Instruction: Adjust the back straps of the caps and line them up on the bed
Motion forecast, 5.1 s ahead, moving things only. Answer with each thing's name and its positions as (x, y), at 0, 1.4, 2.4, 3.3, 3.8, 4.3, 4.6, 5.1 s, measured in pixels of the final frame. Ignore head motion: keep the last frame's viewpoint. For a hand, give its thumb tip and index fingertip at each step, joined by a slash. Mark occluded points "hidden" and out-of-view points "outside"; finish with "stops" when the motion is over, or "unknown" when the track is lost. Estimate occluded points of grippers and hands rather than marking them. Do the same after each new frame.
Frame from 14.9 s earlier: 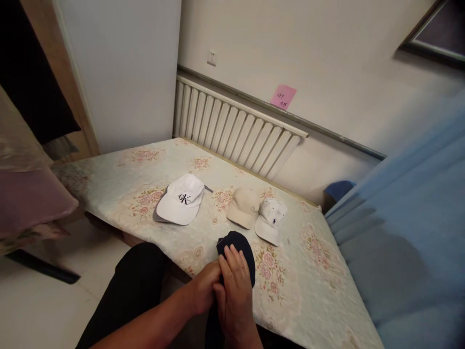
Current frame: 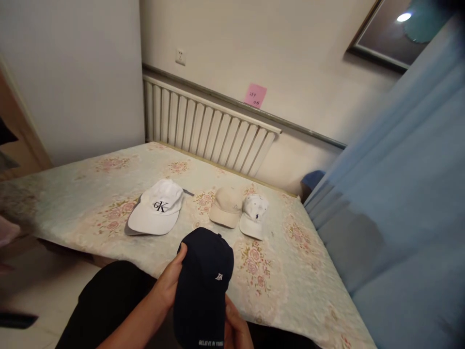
navy baseball cap: (203, 284) (221, 279) (287, 228) (281, 225) stops
left hand: (193, 245)/(215, 255) (204, 246)/(227, 255) (224, 254)/(225, 254) stops

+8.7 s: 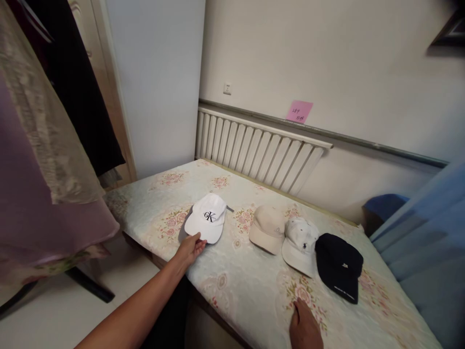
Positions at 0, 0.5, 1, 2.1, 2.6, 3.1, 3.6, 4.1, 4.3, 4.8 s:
white CK logo cap: (206, 218) (207, 214) (222, 215) (255, 281) (253, 283) (255, 289) (260, 289) (259, 287) (259, 286) (263, 294)
left hand: (202, 233)/(198, 235) (201, 230)/(198, 230) (212, 238)/(209, 238) (236, 302)/(234, 300) (234, 305)/(233, 302) (233, 305)/(234, 309) (240, 302)/(244, 303) (239, 302)/(241, 305) (240, 302)/(241, 303) (238, 308)/(243, 308)
right hand: (296, 310)/(294, 301) (296, 311)/(294, 301) (297, 311)/(295, 300) (297, 311)/(295, 300) (295, 316)/(292, 303) (294, 315)/(292, 302) (295, 316)/(292, 303) (294, 316)/(292, 302) (294, 316)/(291, 303) (294, 305)/(268, 291)

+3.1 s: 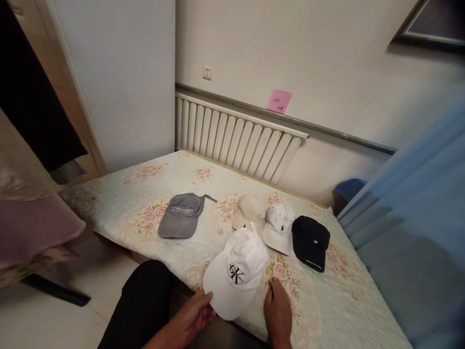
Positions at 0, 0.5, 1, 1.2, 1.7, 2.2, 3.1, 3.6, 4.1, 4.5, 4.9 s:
white CK logo cap: (236, 272) (240, 272) (239, 270) (239, 270) (243, 276) (249, 283) (245, 276) (245, 269) (238, 265) (242, 260) (246, 263)
left hand: (214, 290)/(216, 294) (221, 286)/(225, 286) (220, 286)/(222, 289) (220, 286)/(222, 287) (219, 291)/(224, 291) (219, 299)/(228, 297) (217, 294)/(224, 291) (213, 284)/(232, 281) (236, 271)/(243, 255) (230, 257)/(241, 244) (246, 262)/(253, 249)
right hand: (271, 290)/(270, 280) (272, 291)/(270, 280) (271, 291)/(270, 280) (271, 291)/(269, 280) (269, 281)/(247, 273) (272, 275)/(258, 267) (274, 272)/(277, 260) (274, 269)/(274, 258) (263, 270)/(259, 257) (268, 269)/(267, 256) (266, 269)/(265, 257)

